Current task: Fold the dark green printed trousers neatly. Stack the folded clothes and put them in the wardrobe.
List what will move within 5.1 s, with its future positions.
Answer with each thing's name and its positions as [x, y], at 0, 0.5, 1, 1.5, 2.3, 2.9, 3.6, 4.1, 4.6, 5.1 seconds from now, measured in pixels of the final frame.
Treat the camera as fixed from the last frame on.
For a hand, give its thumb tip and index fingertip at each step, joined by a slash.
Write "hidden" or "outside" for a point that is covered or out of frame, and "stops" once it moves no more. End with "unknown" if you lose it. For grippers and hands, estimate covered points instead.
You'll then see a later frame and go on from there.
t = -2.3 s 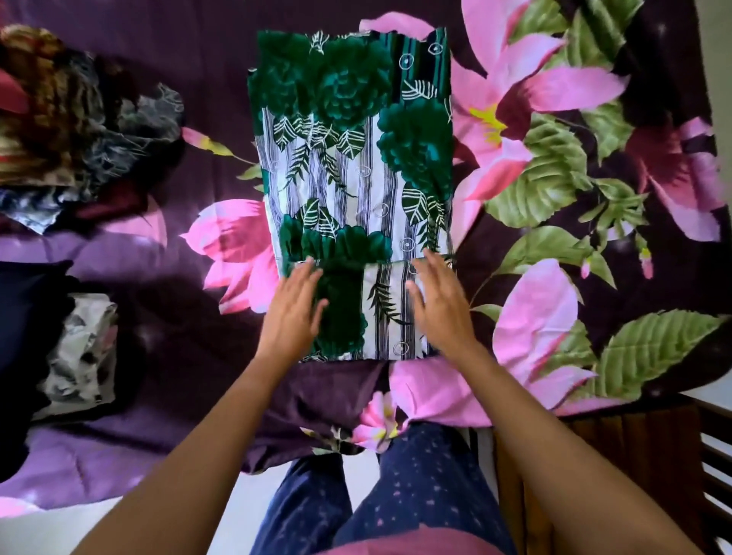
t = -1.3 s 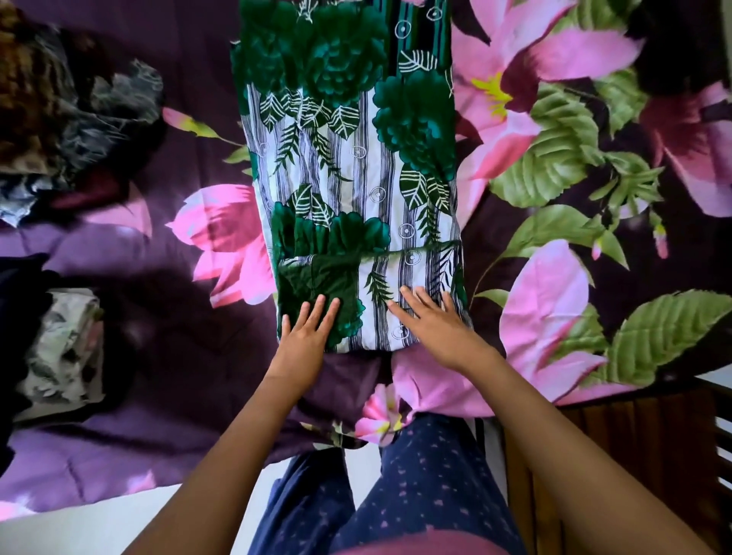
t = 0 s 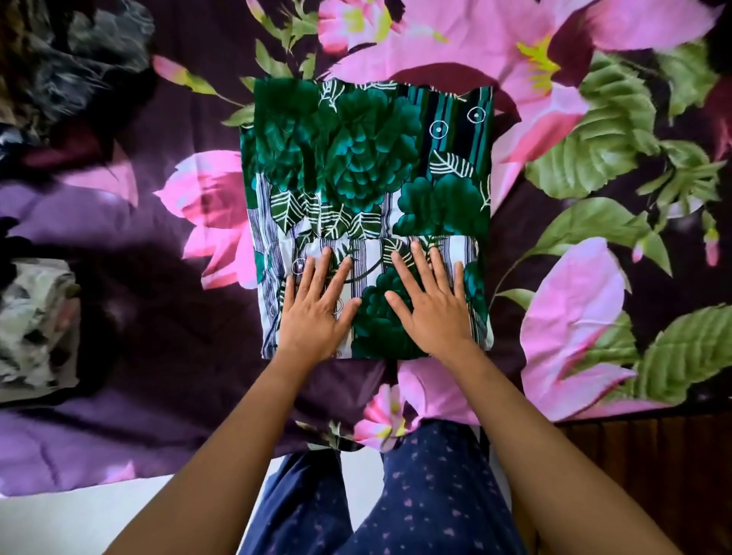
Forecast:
dark green and white printed trousers: [369, 220] [369, 220] [364, 326] [362, 302] [365, 295] [350, 310] [346, 287] [355, 287] stops
folded black garment: [7, 263] [7, 263] [7, 263] [7, 263] [7, 263] [7, 263] [7, 263] [7, 263] [47, 275] [61, 274]
left hand: [359, 303]/[343, 257] [310, 361]/[353, 286] [296, 391]/[327, 374] [300, 292]/[305, 254] [344, 293]/[312, 260] [325, 332]/[277, 323] [187, 316]/[206, 327] outside outside outside
right hand: [390, 297]/[399, 255] [448, 336]/[405, 283] [444, 387]/[409, 346] [415, 271]/[407, 241] [354, 268]/[355, 221] [353, 262]/[374, 261] [253, 280]/[282, 280] outside outside outside

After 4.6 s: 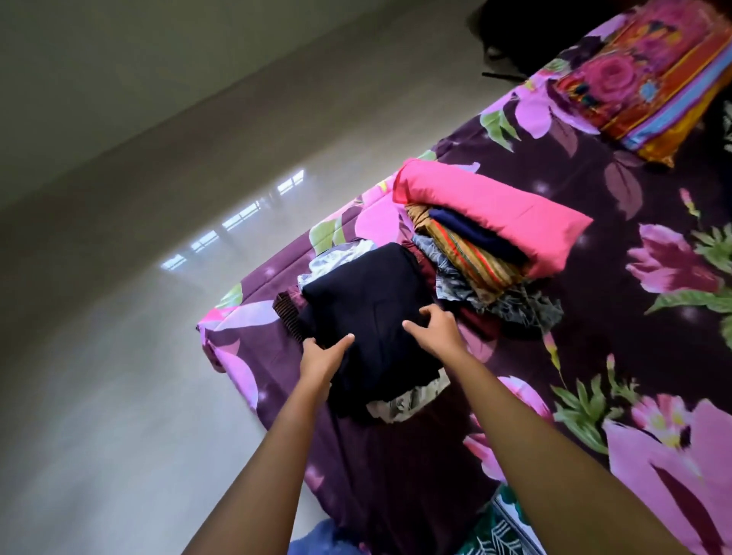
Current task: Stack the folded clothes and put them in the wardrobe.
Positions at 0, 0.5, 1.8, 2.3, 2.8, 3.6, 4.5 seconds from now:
dark green and white printed trousers: [501, 529] [501, 529] [501, 529] [501, 529] [501, 529] [501, 529] outside
folded black garment: [372, 320] [373, 323] [450, 358] [557, 528] [520, 520] [507, 514] [495, 502]
left hand: [357, 328]/[329, 337] [368, 332]/[341, 340] [482, 377]/[491, 379] outside/[595, 542] outside/[538, 544] outside/[533, 499] [567, 542]/[522, 506]
right hand: [405, 322]/[424, 312] [402, 322]/[441, 341] [523, 416]/[513, 395] outside outside outside outside

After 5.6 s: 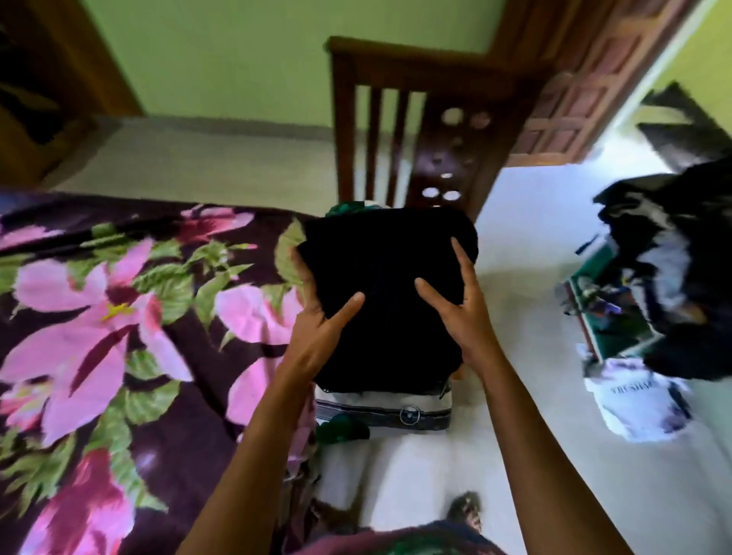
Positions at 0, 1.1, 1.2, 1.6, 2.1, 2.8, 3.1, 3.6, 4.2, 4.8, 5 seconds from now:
dark green and white printed trousers: [383, 412] [659, 228] [653, 209] [634, 128] [595, 57] outside outside outside outside outside outside
folded black garment: [387, 300] [701, 149] [693, 131] [643, 70] [568, 26] outside outside outside outside outside outside
left hand: [377, 290]/[309, 243] [704, 128]/[694, 110] [690, 109]/[680, 91] [647, 46]/[629, 39] [569, 11]/[549, 8] outside outside outside outside outside outside
right hand: [429, 282]/[459, 238] outside [724, 120]/outside [662, 54]/[669, 41] [575, 14]/[573, 1] outside outside outside outside outside outside

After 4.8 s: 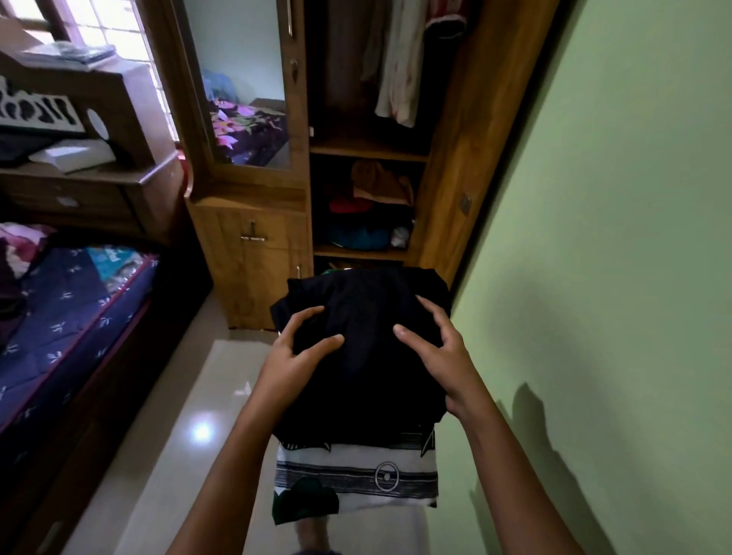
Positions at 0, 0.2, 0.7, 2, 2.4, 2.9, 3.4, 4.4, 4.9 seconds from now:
dark green and white printed trousers: [357, 478] [344, 360] [330, 222] [351, 144] [350, 142] [346, 148] [348, 147] [340, 134] [340, 134]
folded black garment: [361, 355] [351, 268] [338, 161] [351, 101] [343, 103] [346, 109] [345, 109] [339, 103] [339, 103]
left hand: [341, 325]/[327, 297] [337, 250]/[325, 231] [332, 155]/[325, 143] [343, 104]/[339, 91] [339, 114]/[335, 103] [341, 120]/[336, 107] [342, 119]/[337, 106] [349, 145]/[345, 142] [339, 155]/[339, 150]
right hand: [392, 318]/[409, 287] [377, 246]/[395, 225] [360, 156]/[374, 143] [359, 112]/[361, 115] [353, 103]/[351, 101] [354, 122]/[357, 137] [349, 112]/[358, 123] [360, 145]/[365, 148] [351, 156]/[362, 160]

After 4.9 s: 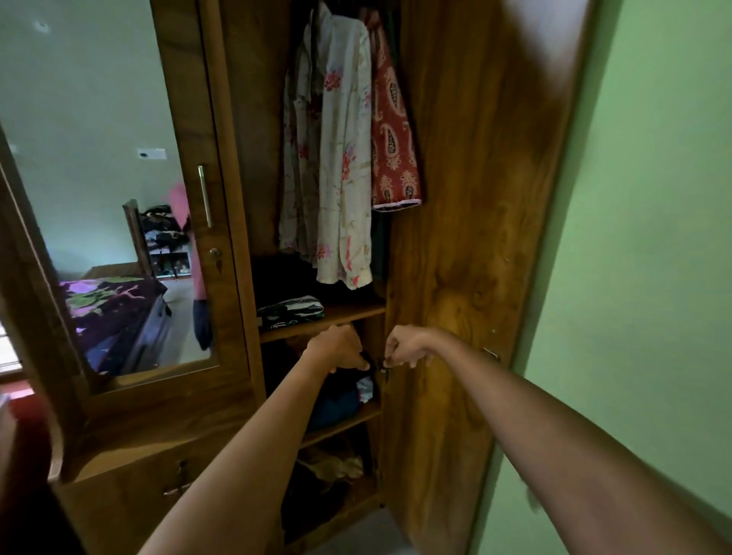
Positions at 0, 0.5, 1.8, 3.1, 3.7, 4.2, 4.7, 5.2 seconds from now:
left hand: [368, 369]/[356, 357] [549, 537]/[520, 495] unknown
right hand: [382, 364]/[388, 361] [583, 540]/[585, 528] unknown

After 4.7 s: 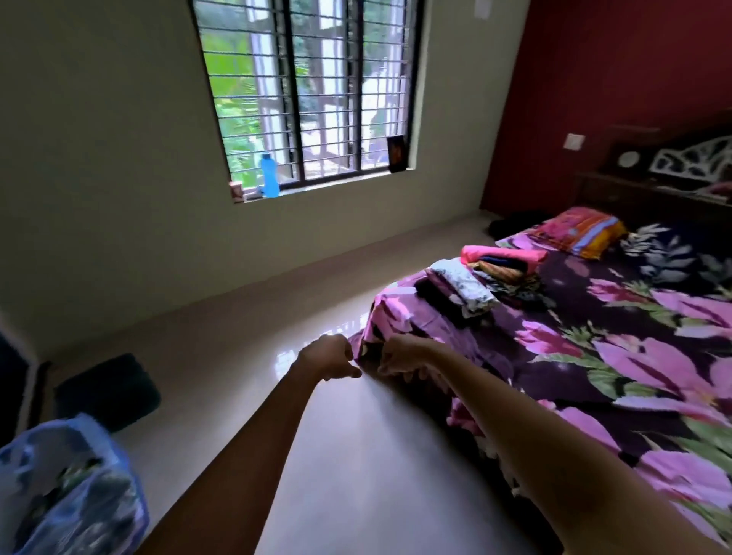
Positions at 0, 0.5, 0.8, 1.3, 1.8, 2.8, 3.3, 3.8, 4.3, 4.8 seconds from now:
folded clothes stack with white printed top: [460, 285] [460, 285] [460, 285] [460, 285] [460, 285] [459, 290] [456, 287] [461, 252] [464, 227] [524, 275]
left hand: [362, 370]/[353, 359] [403, 311]/[396, 307] [431, 272]/[426, 269] [444, 260]/[439, 259] [452, 257]/[447, 258] [451, 277]/[423, 295] [446, 275]/[437, 291] [454, 235]/[446, 250] [465, 198]/[474, 210] [544, 220]/[568, 242]
right hand: [381, 363]/[388, 360] [418, 310]/[424, 314] [442, 272]/[447, 277] [456, 258]/[459, 263] [464, 257]/[468, 263] [462, 271]/[467, 286] [461, 268]/[464, 284] [472, 239]/[473, 245] [482, 209]/[485, 215] [551, 234]/[570, 259]

